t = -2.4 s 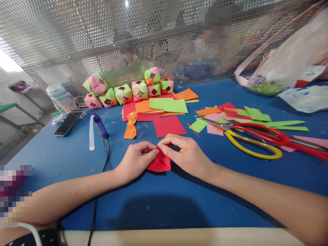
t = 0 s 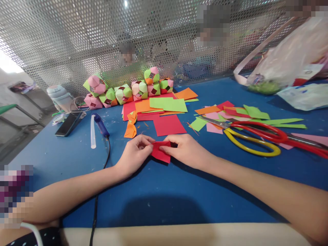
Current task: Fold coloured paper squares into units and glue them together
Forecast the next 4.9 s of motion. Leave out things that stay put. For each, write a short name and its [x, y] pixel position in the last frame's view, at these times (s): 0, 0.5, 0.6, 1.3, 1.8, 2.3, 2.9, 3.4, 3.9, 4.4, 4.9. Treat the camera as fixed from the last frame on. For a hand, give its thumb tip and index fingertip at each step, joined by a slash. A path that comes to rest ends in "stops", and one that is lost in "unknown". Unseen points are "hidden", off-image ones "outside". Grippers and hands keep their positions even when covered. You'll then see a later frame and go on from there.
red folded paper unit: [161, 152] [158, 150] [159, 150] [158, 150] [159, 153] [159, 155] [148, 138] [151, 137] [160, 126] [155, 129] [157, 134]
orange folded paper unit: [131, 131] [131, 131] [131, 131] [131, 131] [131, 131] [131, 133] [141, 129] [144, 128] [142, 134] [149, 142] [146, 138]
left hand: [153, 146]/[151, 149] [156, 144]/[159, 143] [156, 143]/[161, 142] [156, 145]/[156, 149] [156, 148]/[158, 152] [154, 150]/[157, 153] [144, 133]/[147, 136] [144, 132]/[149, 134] [141, 132]/[141, 127] [148, 136]/[146, 139] [146, 134]/[139, 132]
right hand: [161, 148]/[163, 151] [163, 142]/[164, 148] [163, 142]/[164, 149] [165, 134]/[167, 144] [168, 128]/[163, 123] [136, 129]/[139, 133] [149, 137]/[152, 138] [151, 135]/[157, 139] [160, 119]/[162, 122] [157, 128]/[160, 130] [154, 133]/[156, 132]

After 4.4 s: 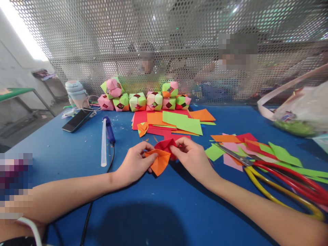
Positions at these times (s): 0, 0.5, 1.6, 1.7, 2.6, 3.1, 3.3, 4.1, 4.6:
red folded paper unit: [167, 146] [169, 153] [168, 157] [167, 159] [161, 154] [159, 152] [159, 151] [164, 160] [172, 173]
orange folded paper unit: [159, 161] [157, 155] [157, 159] [156, 159] [159, 166] [158, 162] [159, 163] [165, 169] [162, 177]
left hand: [160, 154]/[156, 156] [158, 151]/[149, 146] [157, 153]/[156, 150] [156, 153]/[155, 150] [159, 158]/[160, 154] [157, 156]/[163, 156] [158, 157]/[162, 159] [160, 162]/[161, 164] [166, 181]/[169, 176]
right hand: [170, 146]/[173, 149] [166, 151]/[168, 151] [166, 151]/[163, 151] [167, 148]/[164, 150] [162, 157]/[166, 163] [162, 157]/[166, 162] [163, 157]/[166, 162] [170, 163]/[162, 161] [173, 171]/[163, 162]

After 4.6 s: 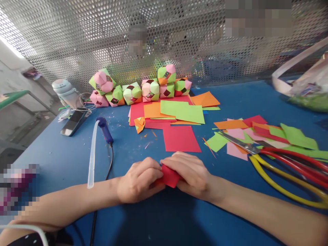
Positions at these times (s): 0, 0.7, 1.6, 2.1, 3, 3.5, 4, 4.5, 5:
red folded paper unit: [169, 176] [167, 152] [151, 161] [154, 160] [160, 151] [179, 212] [170, 210] [143, 145] [148, 147]
orange folded paper unit: [159, 183] [165, 161] [157, 152] [160, 159] [159, 161] [171, 207] [168, 223] [145, 154] [146, 154]
blue hot glue gun: [105, 131] [105, 131] [105, 131] [105, 131] [105, 131] [105, 131] [113, 124] [190, 149] [187, 170]
left hand: [164, 183]/[166, 180] [162, 158]/[161, 152] [155, 149]/[148, 150] [157, 154]/[153, 153] [157, 157]/[156, 154] [160, 197]/[165, 193] [159, 212]/[165, 208] [141, 155]/[139, 151] [142, 153]/[143, 151]
right hand: [170, 173]/[159, 165] [166, 154]/[165, 157] [166, 147]/[168, 155] [164, 151]/[164, 153] [166, 151]/[168, 159] [118, 144]/[119, 136] [110, 132]/[110, 132] [183, 163]/[183, 165] [182, 177]/[180, 174]

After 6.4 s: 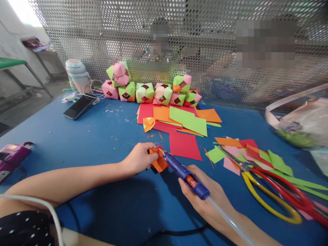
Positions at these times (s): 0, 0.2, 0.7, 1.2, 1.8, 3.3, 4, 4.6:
red folded paper unit: [160, 151] [161, 151] [161, 152] [161, 152] [162, 153] [178, 187] [186, 201] [194, 212]
orange folded paper unit: [159, 161] [159, 161] [159, 163] [160, 162] [160, 163] [169, 183] [174, 194] [179, 204]
blue hot glue gun: [184, 174] [183, 173] [183, 174] [185, 174] [185, 174] [178, 156] [184, 157] [184, 157]
left hand: [158, 155]/[159, 158] [157, 156]/[158, 159] [156, 157]/[158, 160] [157, 157]/[157, 161] [157, 157]/[158, 161] [167, 179]/[166, 179] [173, 188]/[172, 189] [181, 185]/[176, 189]
right hand: [182, 180]/[181, 177] [182, 180]/[182, 179] [183, 180]/[183, 179] [186, 181]/[185, 180] [185, 182]/[185, 180] [176, 163]/[173, 158] [202, 193]/[200, 195] [188, 190]/[190, 196]

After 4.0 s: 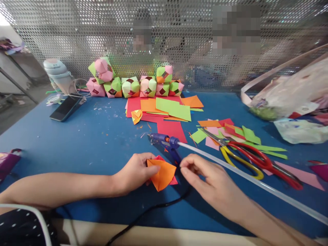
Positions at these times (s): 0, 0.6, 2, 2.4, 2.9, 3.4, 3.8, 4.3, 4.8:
red folded paper unit: [172, 178] [177, 185] [175, 190] [181, 194] [182, 197] [179, 185] [179, 186] [158, 200] [162, 189]
orange folded paper unit: [161, 174] [165, 181] [165, 188] [168, 190] [169, 191] [167, 181] [167, 184] [168, 196] [162, 178]
left hand: [160, 169]/[160, 170] [165, 165]/[163, 170] [161, 172]/[162, 181] [163, 172]/[165, 178] [171, 177]/[168, 177] [167, 169]/[164, 168] [166, 168]/[165, 174] [161, 184]/[155, 180] [165, 177]/[158, 166]
right hand: [182, 168]/[182, 171] [172, 168]/[174, 173] [167, 169]/[168, 174] [169, 172]/[172, 180] [172, 174]/[175, 183] [174, 167]/[173, 174] [174, 170]/[171, 174] [169, 180]/[167, 184] [168, 170]/[171, 177]

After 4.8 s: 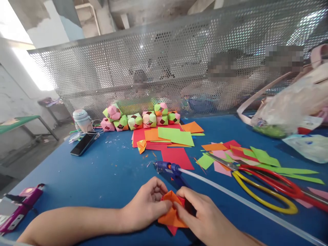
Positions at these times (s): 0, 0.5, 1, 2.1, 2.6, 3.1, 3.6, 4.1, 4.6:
red folded paper unit: [173, 226] [172, 221] [177, 216] [183, 211] [175, 200] [166, 190] [167, 192] stops
orange folded paper unit: [172, 211] [171, 205] [173, 200] [175, 201] [168, 191] [160, 183] [161, 185] stops
blue hot glue gun: [168, 168] [168, 168] [168, 168] [168, 168] [178, 166] [185, 192] stops
left hand: [174, 209]/[166, 196] [170, 204]/[171, 196] [177, 199]/[173, 192] [173, 189]/[176, 193] [167, 182]/[170, 185] [158, 175]/[162, 178] [158, 177]/[160, 182] stops
right hand: [177, 201]/[182, 210] [179, 203]/[182, 210] [179, 195]/[179, 198] [190, 186]/[196, 196] [177, 174]/[173, 173] [182, 195]/[186, 194] [184, 196]/[188, 198] [183, 196]/[190, 200] [182, 196]/[191, 200]

